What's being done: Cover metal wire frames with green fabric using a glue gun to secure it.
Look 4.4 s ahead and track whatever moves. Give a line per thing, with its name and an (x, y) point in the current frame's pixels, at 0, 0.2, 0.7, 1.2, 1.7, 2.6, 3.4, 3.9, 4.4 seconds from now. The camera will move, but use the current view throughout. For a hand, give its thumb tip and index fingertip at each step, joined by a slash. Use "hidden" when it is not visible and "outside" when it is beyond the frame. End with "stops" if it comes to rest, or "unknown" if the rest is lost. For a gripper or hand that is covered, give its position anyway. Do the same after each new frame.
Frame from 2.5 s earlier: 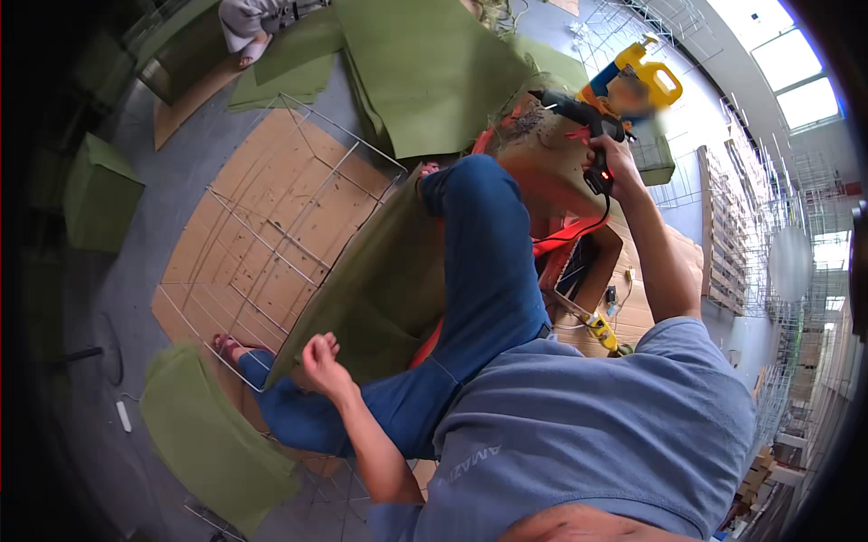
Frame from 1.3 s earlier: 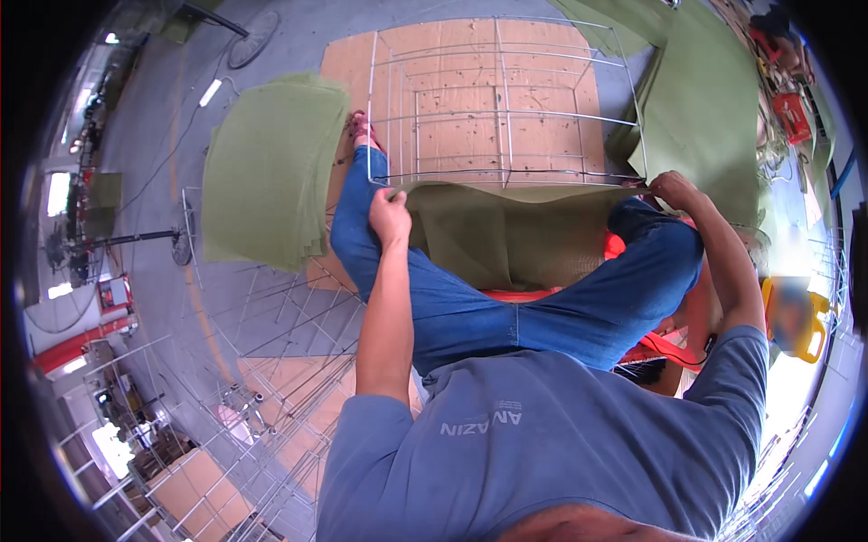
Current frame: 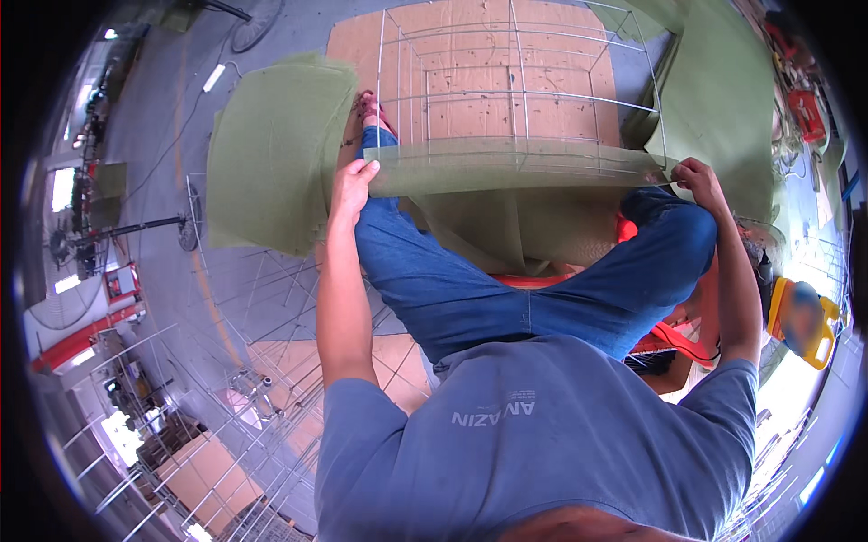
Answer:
long green fabric sheet: (513, 210) (516, 210) (518, 211) (536, 210) (548, 208) (531, 213) (510, 213) (506, 216) (492, 203)
left hand: (377, 164)/(376, 163) (372, 161)/(362, 163) (392, 166)/(393, 153) (591, 174)/(606, 153) (609, 165)/(602, 156) (593, 163)/(578, 151) (496, 158)/(493, 127) (486, 163)/(478, 153) (433, 158)/(427, 159)
right hand: (679, 166)/(676, 172) (675, 164)/(675, 172) (675, 166)/(676, 172) (675, 167)/(674, 168) (653, 167)/(654, 162) (636, 172)/(635, 167) (547, 167)/(533, 143) (512, 169)/(510, 160) (507, 161)/(502, 147)

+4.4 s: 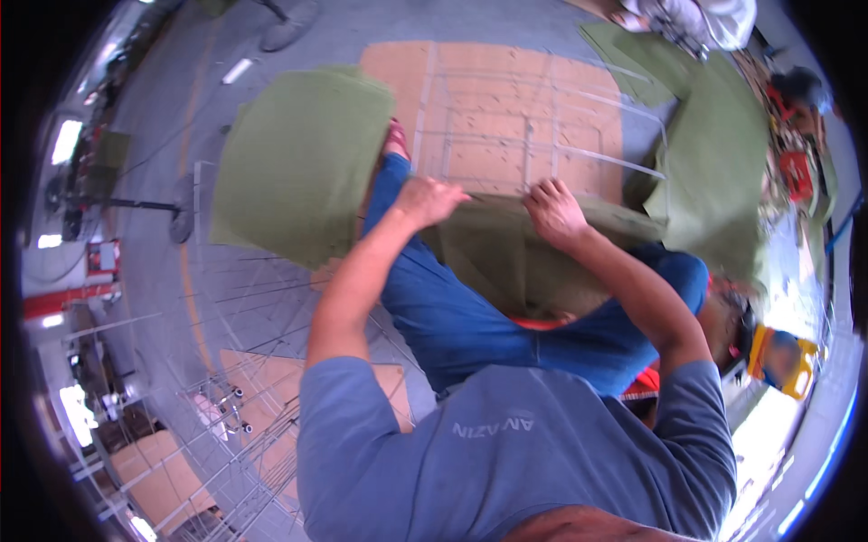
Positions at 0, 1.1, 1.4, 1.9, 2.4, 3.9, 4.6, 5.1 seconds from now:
long green fabric sheet: (513, 251) (522, 258) (544, 258) (541, 259) (549, 268) (540, 255) (539, 251) (549, 178)
metal wire box frame: (540, 138) (540, 138) (540, 138) (540, 138) (540, 138) (551, 152) stops
left hand: (466, 200)/(458, 200) (463, 197)/(464, 187) (509, 210)/(512, 187) (513, 209)/(508, 195) (590, 226)/(591, 213) (440, 198)/(444, 188) (410, 197)/(392, 171) (407, 95)/(377, 82)
right hand: (535, 214)/(532, 201) (519, 210)/(518, 200) (630, 233)/(630, 227) (649, 238)/(650, 238) (623, 229)/(625, 228) (662, 232)/(664, 231) (666, 235)/(665, 223) (704, 141)/(697, 139)

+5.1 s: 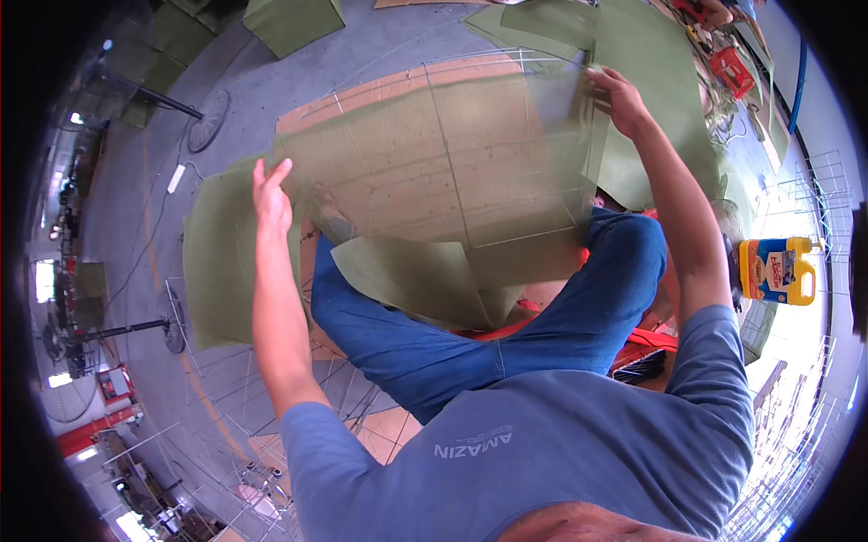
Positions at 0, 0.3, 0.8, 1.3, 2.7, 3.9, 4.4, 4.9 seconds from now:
long green fabric sheet: (448, 190) (440, 164) (441, 156) (442, 162) (452, 174) (466, 254) (454, 216) (444, 102)
metal wire box frame: (445, 163) (440, 147) (437, 132) (442, 151) (454, 157) stops
left hand: (293, 169)/(268, 165) (324, 201)/(315, 194) (338, 216)/(336, 210) (285, 168)/(285, 162) (303, 236)/(298, 222) (393, 436)/(386, 384) (315, 286)/(320, 273) (368, 154)/(377, 153)
right hand: (598, 79)/(593, 80) (579, 134)/(577, 136) (576, 154)/(572, 155) (592, 80)/(580, 83) (622, 134)/(613, 139) (614, 375)/(603, 322) (594, 195)/(590, 194) (512, 130)/(513, 131)

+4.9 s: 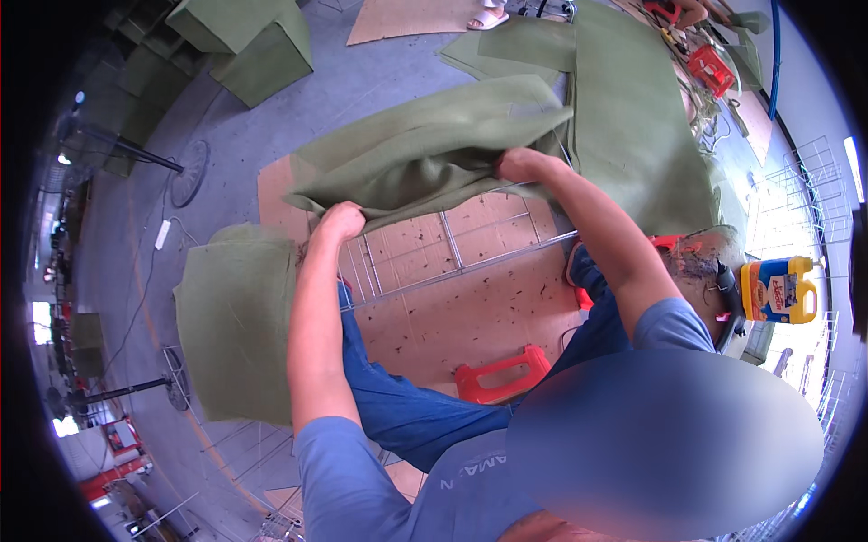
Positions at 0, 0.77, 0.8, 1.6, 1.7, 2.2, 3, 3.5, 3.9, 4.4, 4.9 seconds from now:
black hot glue gun: (730, 295) (730, 295) (729, 294) (716, 250) (626, 248) (403, 293) (386, 291) (407, 286) (438, 282) (474, 272) (510, 262)
metal wire box frame: (441, 217) (441, 217) (441, 217) (457, 232) stops
left hand: (359, 216)/(368, 211) (398, 271)/(387, 248) (405, 279)/(394, 256) (467, 306)/(466, 288) (458, 320)/(463, 297) (367, 331)/(377, 319) unknown
right hand: (507, 177)/(508, 177) (686, 232)/(690, 215) (715, 250)/(720, 237) (694, 326)/(686, 293) (622, 344)/(602, 308) (426, 361)/(401, 337) (412, 352)/(398, 336) (433, 351)/(414, 331) (462, 350)/(446, 329) unknown

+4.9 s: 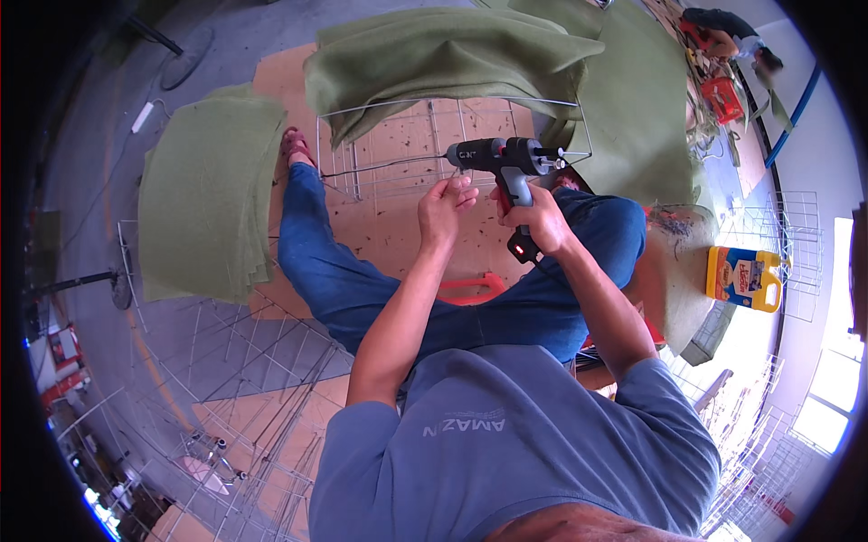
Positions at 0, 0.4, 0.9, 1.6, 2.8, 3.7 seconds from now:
black hot glue gun: (505, 157) (532, 157) (559, 161) (577, 160) (617, 158) (634, 156)
left hand: (455, 179)/(465, 179) (480, 177)/(490, 178) (506, 177)/(516, 180) (523, 176)/(531, 181) (564, 173)/(569, 180) (587, 170)/(593, 180)
right hand: (509, 221)/(499, 200) (532, 221)/(522, 200) (554, 223)/(546, 203) (568, 220)/(559, 198) (609, 207)/(599, 191) (625, 201)/(616, 189)

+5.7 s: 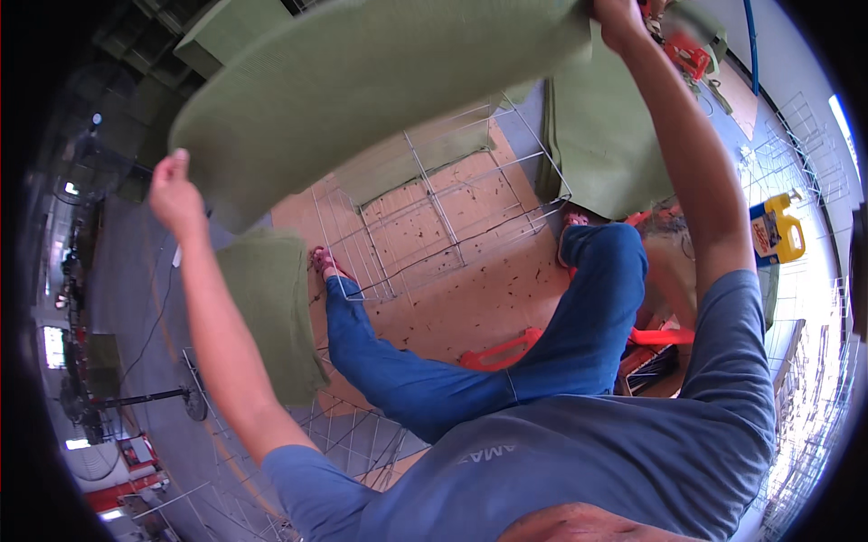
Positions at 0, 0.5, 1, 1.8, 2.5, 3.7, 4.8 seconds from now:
long green fabric sheet: (387, 95) (421, 102) (511, 378) (484, 310) (497, 289) (483, 226) (435, 281)
left hand: (188, 145)/(184, 155) (48, 208)/(57, 202) (337, 475)/(352, 451) (401, 433)/(410, 433) (491, 257)/(489, 224) (528, 234)/(518, 201) (392, 286)/(386, 267)
right hand: outside outside (640, 199)/(634, 196) (586, 269)/(585, 271) (596, 261)/(592, 261) (536, 229)/(522, 209) (424, 280)/(407, 262)

